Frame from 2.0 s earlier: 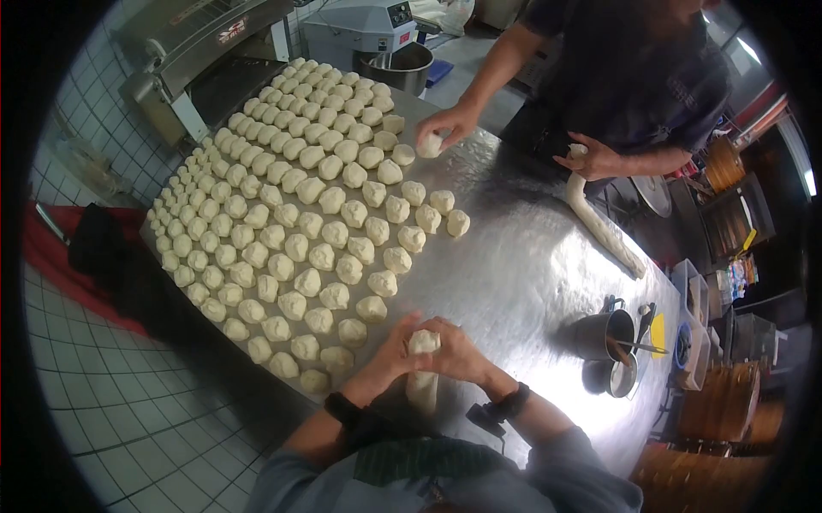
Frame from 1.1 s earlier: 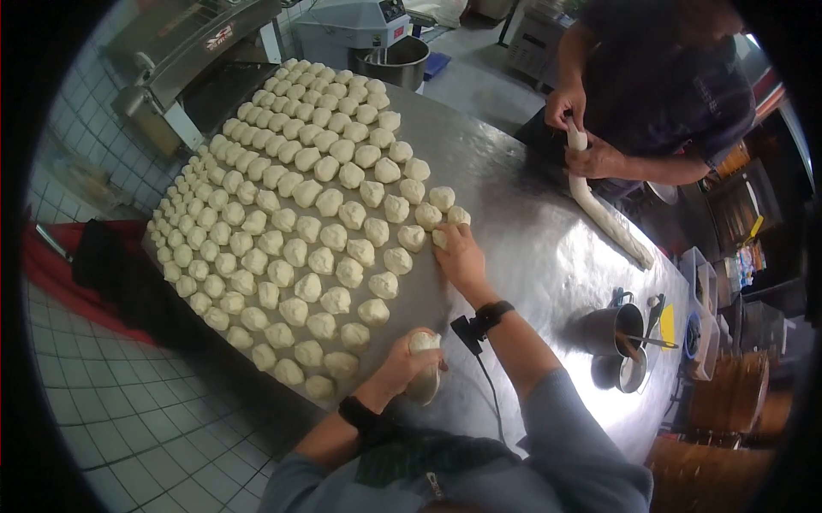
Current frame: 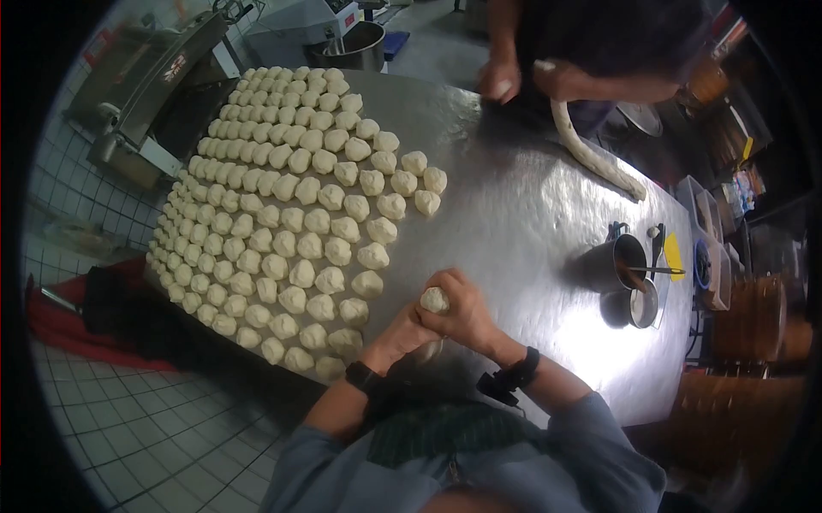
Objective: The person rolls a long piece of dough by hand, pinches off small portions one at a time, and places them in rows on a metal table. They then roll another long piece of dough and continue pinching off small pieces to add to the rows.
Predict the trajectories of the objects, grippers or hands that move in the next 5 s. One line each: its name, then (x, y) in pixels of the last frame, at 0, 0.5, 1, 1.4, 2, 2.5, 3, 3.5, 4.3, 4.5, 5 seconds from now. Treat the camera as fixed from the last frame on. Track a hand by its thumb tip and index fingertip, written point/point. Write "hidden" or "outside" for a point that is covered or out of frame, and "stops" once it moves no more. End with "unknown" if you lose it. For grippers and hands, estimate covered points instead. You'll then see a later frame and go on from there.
dough log: (428, 344) (407, 331) (416, 324) (424, 341) (390, 334) (411, 335) (412, 344) (413, 351) (382, 356) (409, 361) hidden
dough ball: (434, 300) (417, 226) stops
dough ball: hidden hidden hidden (424, 307) (405, 255) stops
dough ball: hidden hidden hidden hidden hidden hidden (415, 316) (412, 314) (399, 291) stops
left hand: (447, 332)/(450, 309) (417, 311)/(414, 305) (423, 303)/(416, 275) (438, 342)/(435, 298) (406, 325)/(403, 313) (417, 328)/(410, 289) (431, 341)/(428, 304) (427, 360)/(430, 349) (372, 330)/(379, 318) (405, 339)/(406, 316) (429, 381)/(431, 365)
right hand: (422, 311)/(431, 284) (413, 237)/(418, 212) (408, 332)/(403, 288) (411, 321)/(418, 292) (404, 268)/(403, 243) (408, 353)/(401, 302) (402, 336)/(407, 302) (397, 321)/(403, 300) (416, 338)/(417, 299) (403, 380)/(399, 334) (413, 381)/(413, 348)

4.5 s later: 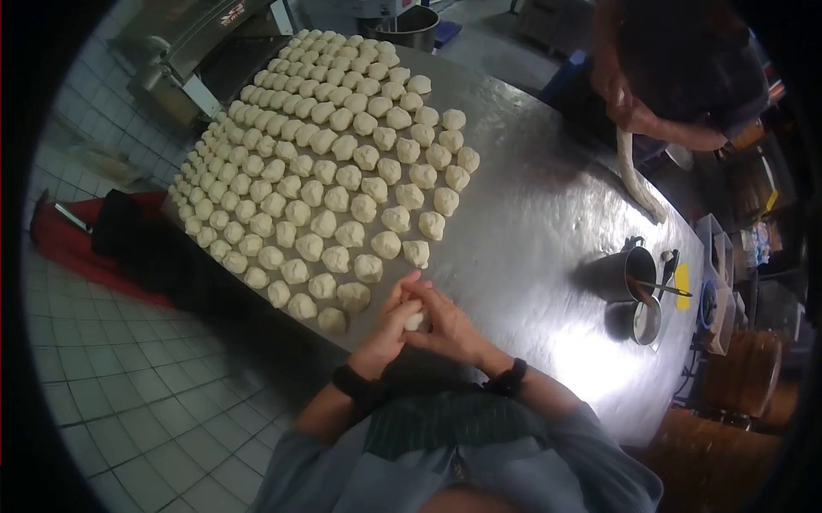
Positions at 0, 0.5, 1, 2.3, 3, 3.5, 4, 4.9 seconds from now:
dough log: (415, 319) hidden hidden (389, 337) (430, 345) (462, 350) hidden hidden
dough ball: hidden (426, 318) (419, 330) (399, 275) stops
left hand: (415, 296)/(419, 276) (430, 343)/(435, 328) (428, 348)/(435, 338) (392, 329)/(400, 312) (447, 328)/(452, 321) (462, 354)/(470, 351) (377, 298)/(379, 279) (291, 248)/(280, 222)
right hand: (405, 336)/(410, 290) (416, 338)/(421, 306) (409, 343)/(410, 318) (417, 316)/(414, 283) (462, 349)/(454, 330) (464, 365)/(458, 349) (471, 288)/(474, 275) (473, 236)/(480, 229)

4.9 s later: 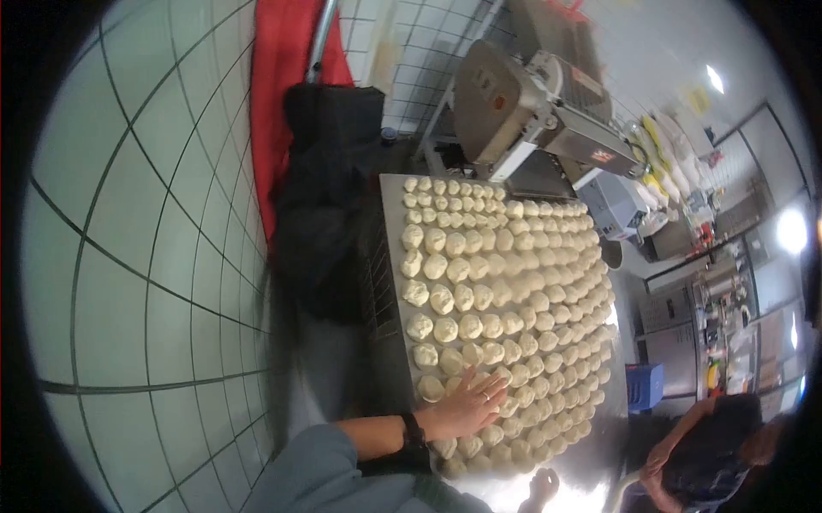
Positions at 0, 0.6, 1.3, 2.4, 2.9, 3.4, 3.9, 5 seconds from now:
dough log: hidden hidden hidden (530, 496) (576, 492) stops
left hand: (495, 418)/(504, 392) (468, 373)/(468, 347) (458, 356)/(460, 332) (500, 485)/(523, 474) (523, 488)/(546, 477) (536, 476)/(555, 459) (536, 471)/(552, 456) (516, 425)/(529, 402)
right hand: (543, 470)/(547, 468) (521, 413)/(522, 406) (499, 391)/(494, 383) (547, 506)/(543, 499) (569, 510)/(574, 503) outside outside (543, 425)/(558, 413)

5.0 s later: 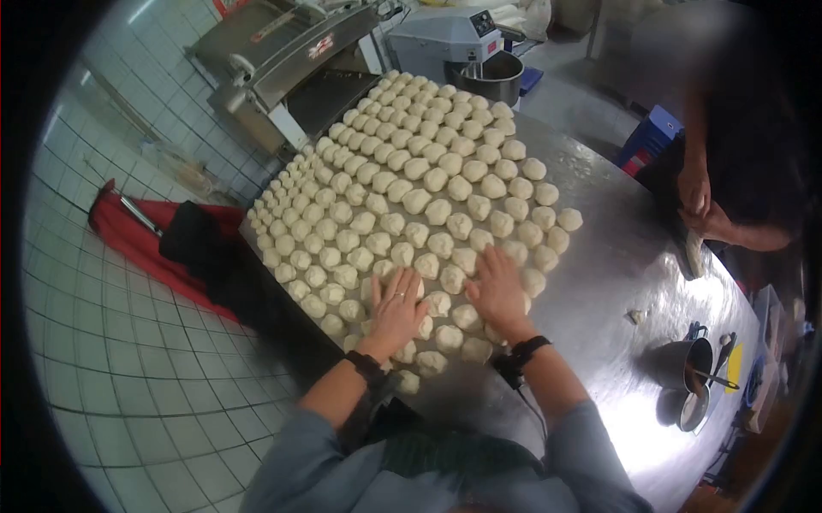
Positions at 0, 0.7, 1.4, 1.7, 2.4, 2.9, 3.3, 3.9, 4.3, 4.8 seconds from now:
left hand: (425, 303)/(415, 273) (330, 273)/(321, 248) (272, 243)/(263, 225) (280, 228)/(271, 215) (260, 206)/(254, 192) (261, 204)/(254, 192) (270, 210)/(265, 194) (282, 224)/(284, 204) (311, 236)/(315, 215) (425, 266)/(434, 238)
right hand: (470, 280)/(482, 255) (359, 249)/(368, 223) (289, 228)/(292, 202) (273, 221)/(276, 200) (276, 158)/(284, 142) (264, 194)/(269, 178) (278, 168)/(283, 153) (359, 170)/(371, 154) (383, 198)/(399, 181) (474, 215)/(493, 195)

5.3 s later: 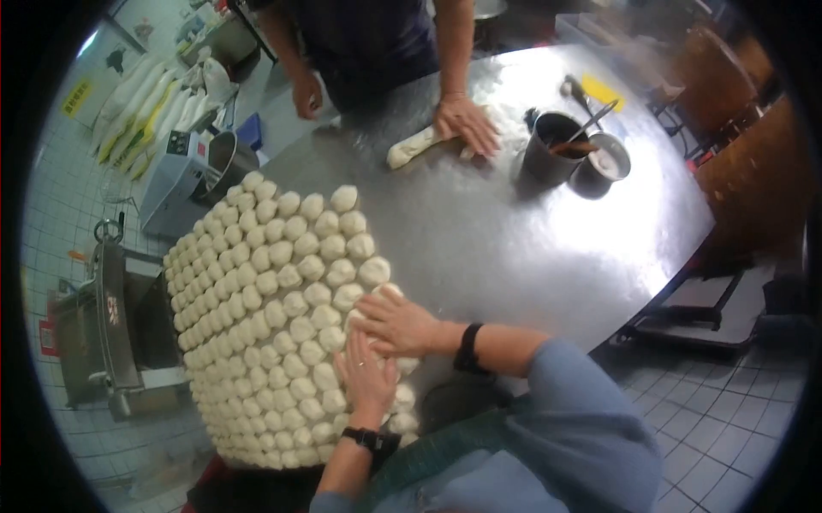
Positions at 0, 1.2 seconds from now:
large metal cup: (554, 149) (485, 266)
wooden-handled brush: (574, 149) (499, 251)
metal ladle: (592, 123) (470, 205)
left hand: (382, 362)/(357, 336) (424, 338)/(410, 313)
right hand: (368, 348)/(353, 320) (516, 254)/(499, 233)

